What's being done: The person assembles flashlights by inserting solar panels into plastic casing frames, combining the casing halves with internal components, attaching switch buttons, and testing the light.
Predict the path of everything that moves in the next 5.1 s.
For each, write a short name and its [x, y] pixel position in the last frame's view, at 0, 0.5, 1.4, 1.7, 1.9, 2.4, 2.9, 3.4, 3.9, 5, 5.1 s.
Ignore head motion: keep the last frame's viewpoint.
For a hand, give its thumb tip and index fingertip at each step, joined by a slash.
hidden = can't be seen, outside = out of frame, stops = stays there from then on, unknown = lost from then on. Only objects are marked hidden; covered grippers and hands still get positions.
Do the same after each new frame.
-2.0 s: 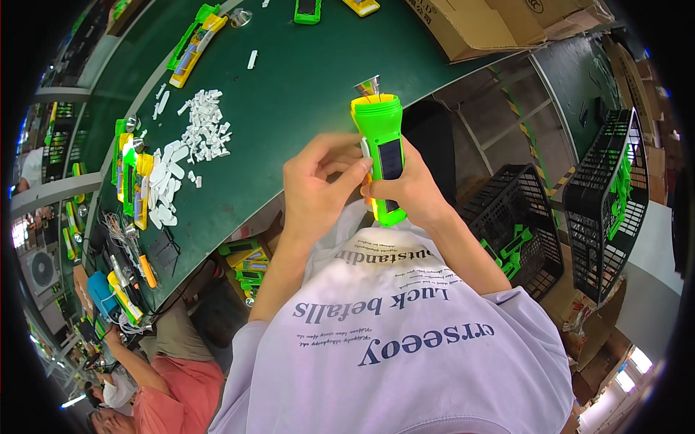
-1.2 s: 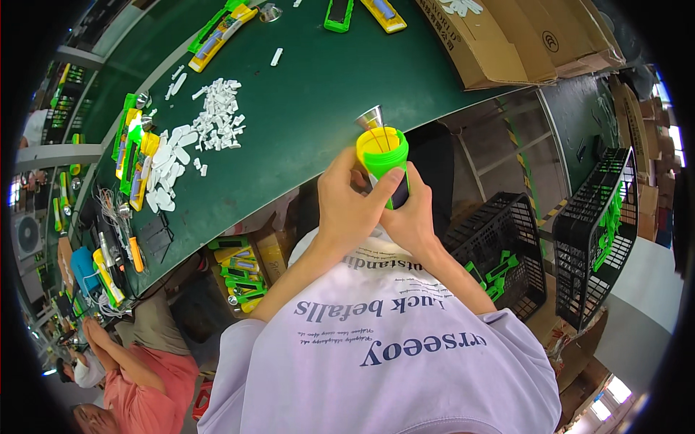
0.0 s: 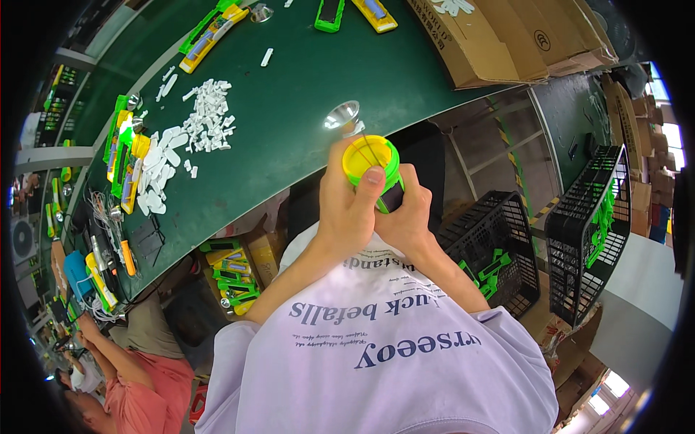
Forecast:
green and yellow flashlight: [376, 174] [368, 179] [405, 191] [428, 185] [425, 185] [416, 180] [423, 188] [413, 197] [415, 206] [414, 205] [408, 205]
small white switch button: hidden hidden hidden hidden [224, 76] [256, 81] [412, 175] [401, 184] [400, 191] [398, 191] [392, 190]
left hand: [377, 168]/[370, 145] [384, 165]/[372, 146] [307, 58]/[294, 56] [231, 43]/[226, 37] [226, 79]/[223, 70] [260, 90]/[258, 85] [405, 174]/[406, 171] [405, 182]/[394, 135] [402, 190]/[391, 141] [398, 193]/[387, 139] [393, 192]/[380, 136]
right hand: [360, 197]/[384, 172] [365, 198]/[382, 176] [390, 221]/[379, 194] [412, 212]/[402, 187] [411, 213]/[401, 188] [411, 204]/[391, 186] [419, 212]/[395, 197] [398, 228]/[387, 211] [396, 242]/[385, 222] stops

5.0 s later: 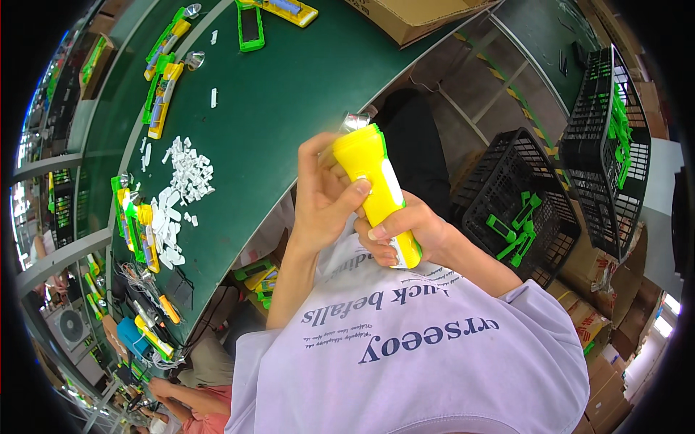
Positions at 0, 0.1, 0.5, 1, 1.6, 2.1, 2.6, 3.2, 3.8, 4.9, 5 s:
green and yellow flashlight: [380, 193] [372, 195] [324, 194] [97, 114] [102, 133] stops
green and yellow flashlight: [166, 43] [166, 43] [166, 43] [166, 43] [166, 43] [166, 43] [131, 44] [241, 80] [316, 141] [332, 149] [332, 149]
left hand: [366, 183]/[335, 134] [358, 185]/[325, 134] [321, 219]/[306, 175] [107, 115]/[112, 127] [138, 62]/[127, 57] [150, 64]/[149, 64] [157, 66]/[151, 65] [251, 97]/[240, 98] [287, 148]/[292, 132] [336, 172]/[320, 139] [335, 173]/[319, 140]
right hand: [376, 235]/[362, 216] [370, 235]/[358, 218] [362, 190]/[338, 162] [343, 100]/[338, 81] [348, 105]/[345, 91] [350, 106]/[347, 93] [348, 105]/[345, 91] [285, 108]/[271, 93] [330, 134]/[314, 141] [339, 157]/[326, 140] [342, 156]/[326, 139]

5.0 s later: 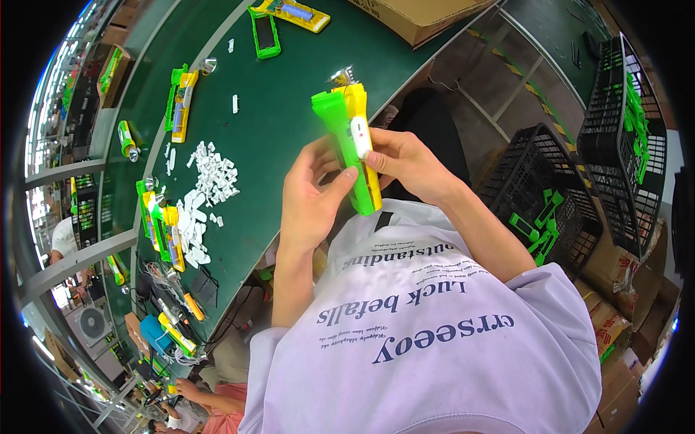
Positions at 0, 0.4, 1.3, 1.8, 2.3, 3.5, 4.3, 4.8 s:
green and yellow flashlight: [351, 148] [347, 153] [373, 131] [382, 134] [376, 145] [370, 155] [358, 155] [358, 152]
white oval switch plate: hidden hidden [202, 215] [232, 200] [252, 201] [351, 148] hidden hidden
left hand: [355, 170]/[339, 139] [357, 172]/[337, 145] [200, 212]/[197, 218] [223, 208]/[225, 207] [241, 204]/[243, 191] [354, 161]/[342, 141] [366, 146]/[356, 133] [374, 142]/[358, 132]
right hand: [361, 154]/[346, 139] [360, 170]/[341, 144] [358, 158]/[368, 129] [364, 165]/[370, 132] [365, 178]/[363, 142] [366, 194]/[355, 151] [363, 187]/[381, 157] [364, 184]/[380, 148]

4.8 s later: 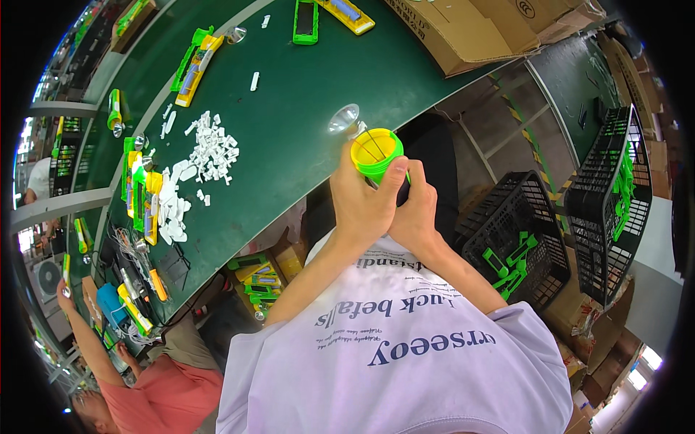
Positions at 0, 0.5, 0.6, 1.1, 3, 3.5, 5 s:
green and yellow flashlight: [379, 163] [386, 166] [383, 168] [397, 194] [413, 186] [407, 193] [397, 199]
small white switch button: hidden hidden hidden hidden [410, 167] [400, 177] [387, 180]
left hand: [399, 157]/[380, 143] [395, 164]/[383, 145] [394, 161]/[379, 143] [396, 126]/[387, 118] [406, 169]/[399, 139] [406, 170]/[389, 119] [389, 176]/[404, 164]
right hand: [369, 195]/[392, 163] [373, 190]/[398, 166] [375, 193]/[397, 167] [378, 222]/[376, 206] [417, 218]/[399, 205] [404, 227]/[393, 217] [390, 231]/[391, 231]

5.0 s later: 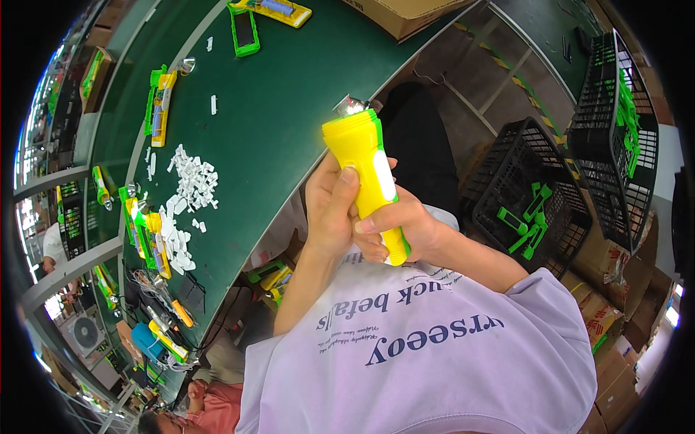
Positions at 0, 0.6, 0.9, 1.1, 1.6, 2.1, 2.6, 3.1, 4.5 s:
green and yellow flashlight: [369, 184] [195, 130] [97, 135] [111, 126] [108, 148] stops
green and yellow flashlight: hidden hidden outside outside outside outside outside [316, 225] [323, 141]
left hand: [346, 166]/[368, 146] [229, 167]/[202, 141] [116, 135]/[116, 142] [122, 124]/[118, 141] outside outside [233, 45]/[231, 18] [279, 225]/[263, 189] [340, 177]/[312, 149]
right hand: [361, 222]/[366, 221] [313, 137]/[271, 98] [321, 111]/[311, 90] [334, 111]/[322, 95] [307, 139]/[298, 120] [341, 109]/[353, 107] [374, 35]/[344, 64] [326, 198]/[312, 208] [339, 116]/[319, 124]

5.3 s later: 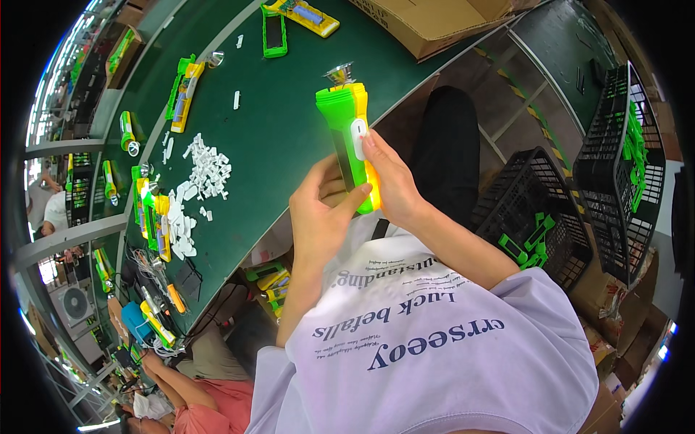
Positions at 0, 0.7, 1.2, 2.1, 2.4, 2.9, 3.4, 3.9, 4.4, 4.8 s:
green and yellow flashlight: [353, 148] [358, 171] [373, 159] [370, 173] [369, 178] [370, 179] [382, 173] [376, 174] [372, 178] [367, 182]
small white switch button: hidden hidden [215, 191] [303, 187] [354, 186] [337, 173] hidden hidden hidden hidden
white oval switch plate: hidden hidden hidden hidden hidden hidden hidden hidden [186, 214] [260, 198]
left hand: [367, 187]/[348, 157] [365, 177]/[348, 178] [220, 191]/[219, 194] [302, 193]/[297, 187] [350, 189]/[347, 183] [323, 169]/[318, 166] [178, 223]/[173, 220] [191, 228]/[179, 224] [189, 216]/[180, 218] [255, 204]/[248, 198]
right hand: [367, 133]/[342, 138] [353, 199]/[351, 158] [355, 184]/[363, 154] [364, 207]/[354, 171] [363, 214]/[353, 184] [366, 215]/[354, 181] [373, 207]/[364, 168] [368, 209]/[361, 173] [366, 212]/[358, 175] [362, 217]/[349, 176]

